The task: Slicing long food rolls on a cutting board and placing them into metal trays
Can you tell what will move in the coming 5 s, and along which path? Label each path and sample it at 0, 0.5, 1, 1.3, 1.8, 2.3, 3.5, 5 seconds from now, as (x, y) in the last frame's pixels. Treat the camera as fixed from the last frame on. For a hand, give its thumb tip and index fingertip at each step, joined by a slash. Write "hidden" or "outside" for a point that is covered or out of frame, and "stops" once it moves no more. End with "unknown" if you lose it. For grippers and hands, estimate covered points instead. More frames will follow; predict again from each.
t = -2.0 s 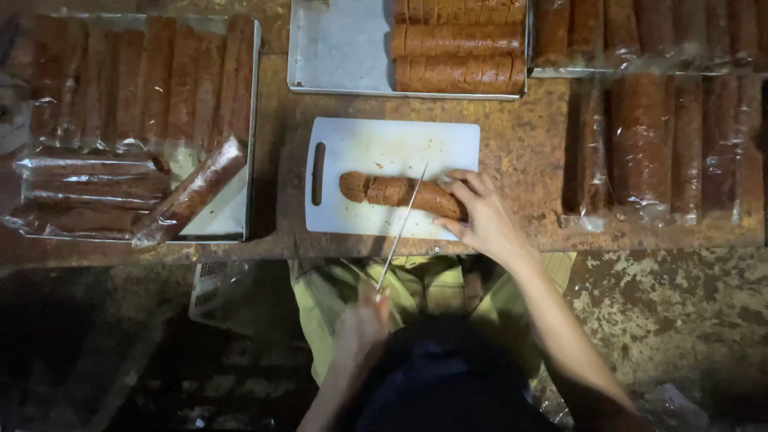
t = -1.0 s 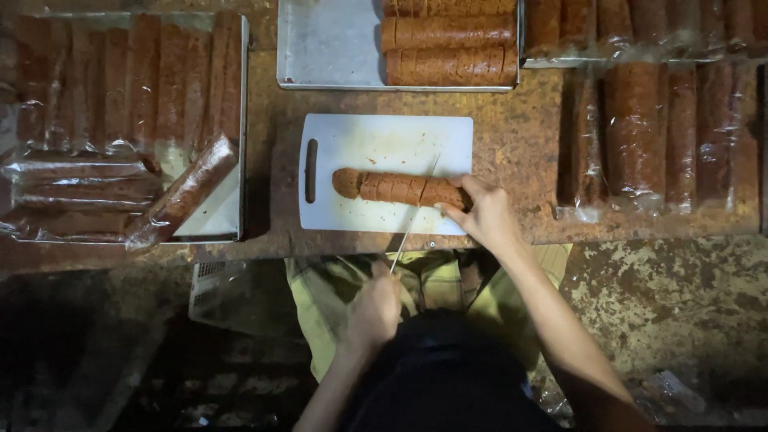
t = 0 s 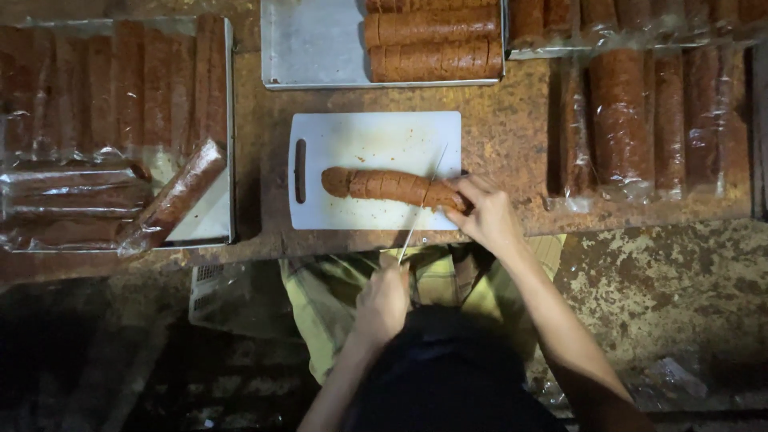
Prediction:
white-handled knife: (410, 230) (420, 212) (438, 168) (411, 233) (452, 178) (435, 213) (269, 188) (269, 188)
slim brown food roll: (395, 187) (392, 181) (388, 181) (388, 182) (389, 180) (387, 179) (384, 179) outside
left hand: (407, 270)/(395, 273) (412, 258)/(400, 256) (431, 211)/(420, 216) (406, 274)/(396, 277) (437, 229)/(426, 233) (424, 253)/(414, 250) (324, 205)/(319, 160) outside
right hand: (445, 209)/(447, 191) (443, 207)/(447, 184) (434, 204)/(445, 192) (440, 204)/(443, 184) (451, 209)/(454, 182) (448, 206)/(456, 194) (429, 220)/(422, 182) outside

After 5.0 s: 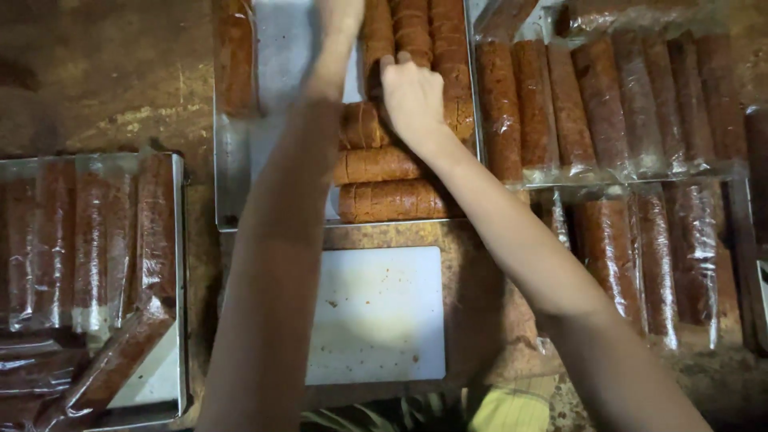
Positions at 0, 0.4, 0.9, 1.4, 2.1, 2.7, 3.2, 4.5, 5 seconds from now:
white-handled knife: (227, 344) (227, 344) (227, 344) (227, 344) (227, 344) (227, 344) (227, 344) (223, 351) (310, 301)
brown food roll: (236, 54) (236, 54) (268, 59) (362, 240) (429, 293) (398, 258) (391, 274) (388, 286) (391, 284)
clear plastic wrapper: (238, 60) (238, 60) (269, 64) (359, 240) (382, 298) (144, 384) outside hidden hidden
left hand: outside/(371, 2) (306, 8)/(299, 18) (143, 325)/(158, 316) (224, 347)/(314, 347) (332, 403)/(352, 376) outside outside (247, 409)/(216, 397) (314, 380)/(301, 382)
right hand: (397, 76)/(393, 69) (333, 60)/(320, 51) (231, 105)/(242, 104) (377, 357)/(329, 326) (408, 339)/(408, 328) (344, 368)/(367, 288) (350, 384)/(341, 338) (323, 402)/(309, 358) (323, 391)/(322, 354)

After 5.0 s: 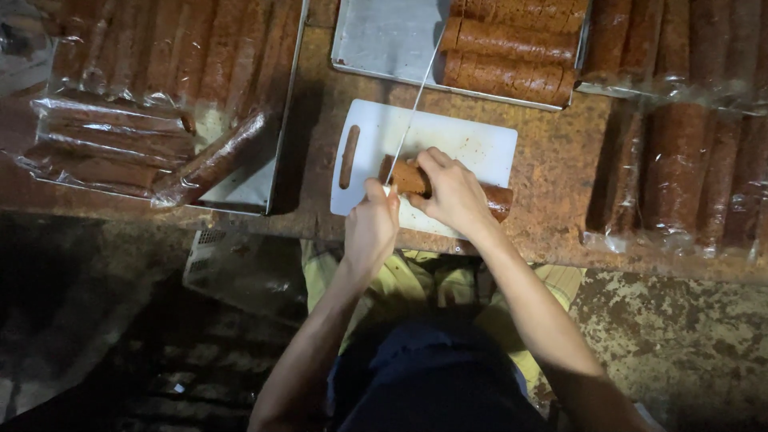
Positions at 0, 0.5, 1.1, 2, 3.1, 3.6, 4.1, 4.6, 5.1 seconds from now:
white-handled knife: (402, 142) (396, 157) (376, 214) (392, 211) (416, 194) (397, 239) (445, 159) (418, 223) (432, 200)
left hand: (400, 197)/(385, 200) (391, 209)/(378, 215) (377, 272)/(361, 273) (384, 266)/(373, 268) (409, 245)/(396, 246) (394, 296)/(375, 296) (445, 207)/(422, 200) (410, 278)/(396, 290) (420, 263)/(406, 258)
right hand: (408, 202)/(416, 170) (406, 197)/(418, 170) (417, 213)/(420, 174) (423, 201)/(432, 171) (431, 207)/(446, 176) (441, 223)/(450, 174) (448, 215)/(463, 184) (452, 211)/(467, 184) (467, 224)/(477, 186)

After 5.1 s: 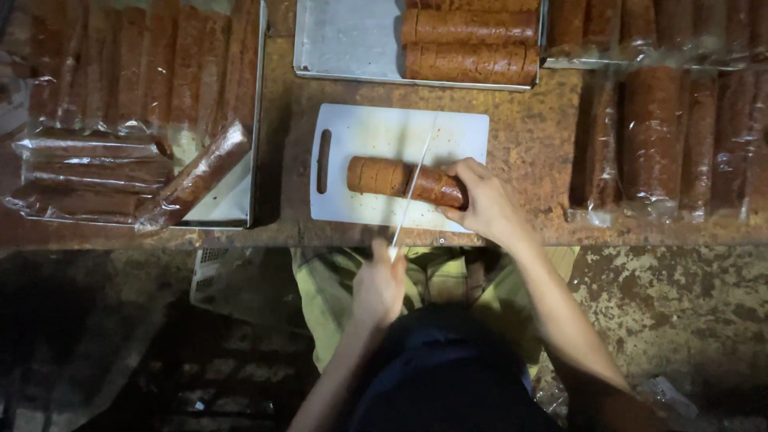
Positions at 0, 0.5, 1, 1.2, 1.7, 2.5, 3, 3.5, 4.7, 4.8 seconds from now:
white-handled knife: (410, 194) (432, 160) (404, 228) (399, 245) (453, 161) (409, 247) (470, 172) (454, 198) (486, 178) (487, 178)
left hand: (402, 258)/(389, 254) (426, 210)/(412, 207) (397, 284)/(379, 272) (379, 304)/(374, 309) (446, 214)/(429, 207) (396, 301)/(378, 295) (460, 222)/(444, 219) (442, 243)/(431, 243) (474, 230)/(459, 225) (473, 231)/(458, 224)
right hand: (442, 214)/(447, 175) (437, 208)/(450, 176) (444, 209)/(452, 176) (437, 216)/(451, 172) (456, 214)/(462, 179) (456, 221)/(462, 175) (470, 219)/(480, 174) (466, 211)/(479, 189) (479, 216)/(492, 192) (479, 216)/(492, 193)

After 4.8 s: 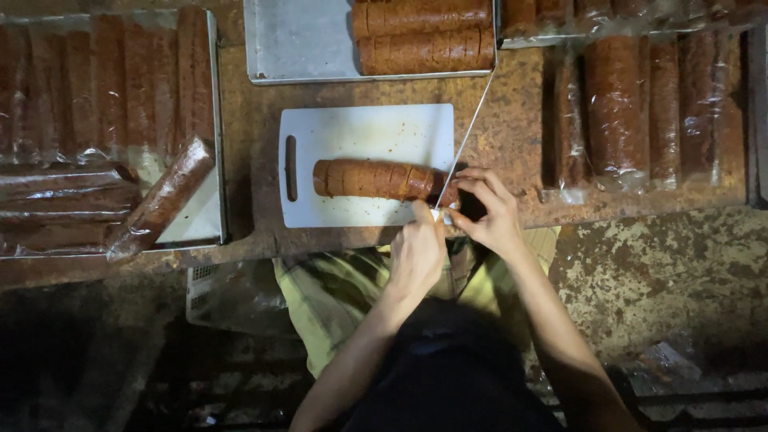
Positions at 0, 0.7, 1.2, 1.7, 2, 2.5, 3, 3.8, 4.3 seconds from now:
white-handled knife: (455, 168) (414, 248) (268, 185) stops
brown food roll: (388, 180) (389, 181) (385, 181) (372, 172) (314, 39) (331, 15) stops
thick brown food roll: (617, 108) (617, 108) (617, 108) (617, 108) (617, 108) (617, 108) (617, 108) (511, 139) (445, 178)
clear plastic wrapper: (617, 113) (617, 113) (617, 113) (617, 113) (617, 113) (617, 113) (617, 113) (510, 144) (408, 213)
left hand: (442, 224)/(427, 219) (400, 300)/(395, 304) (283, 234)/(267, 239) (361, 199)/(351, 153) (326, 95)/(283, 70) (339, 71)/(318, 39) (299, 125)/(295, 114) (435, 221)/(422, 190) (353, 195)/(376, 180)
right hand: (444, 209)/(454, 185) (460, 203)/(468, 181) (439, 214)/(439, 168) (411, 204)/(405, 155) outside outside outside (489, 162)/(514, 127) (430, 175)/(429, 174)

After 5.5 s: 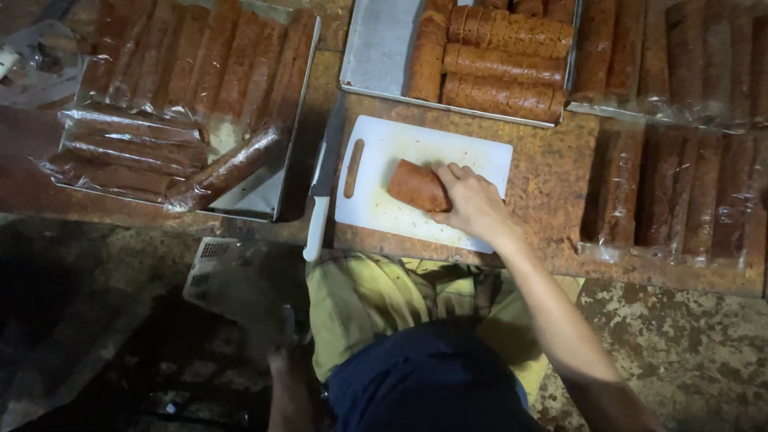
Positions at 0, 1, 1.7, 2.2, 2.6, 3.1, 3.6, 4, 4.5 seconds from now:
white-handled knife: (324, 180) (346, 189) (408, 153) (399, 183) (377, 240) (410, 184) (419, 166) (391, 241) (423, 182)
left hand: (285, 324)/(272, 326) (358, 225)/(337, 210) (405, 201)/(392, 209) (391, 232)/(380, 235) (368, 291)/(353, 278) (401, 241)/(390, 235) (417, 213)/(403, 225) (389, 294)/(374, 293) (418, 232)/(406, 228)
right hand: (432, 220)/(433, 172) (413, 217)/(412, 172) (410, 211)/(425, 178) (411, 209)/(424, 178) (414, 208)/(424, 173) (429, 216)/(438, 179) (422, 213)/(438, 178) (426, 211)/(437, 176) (443, 220)/(453, 182)

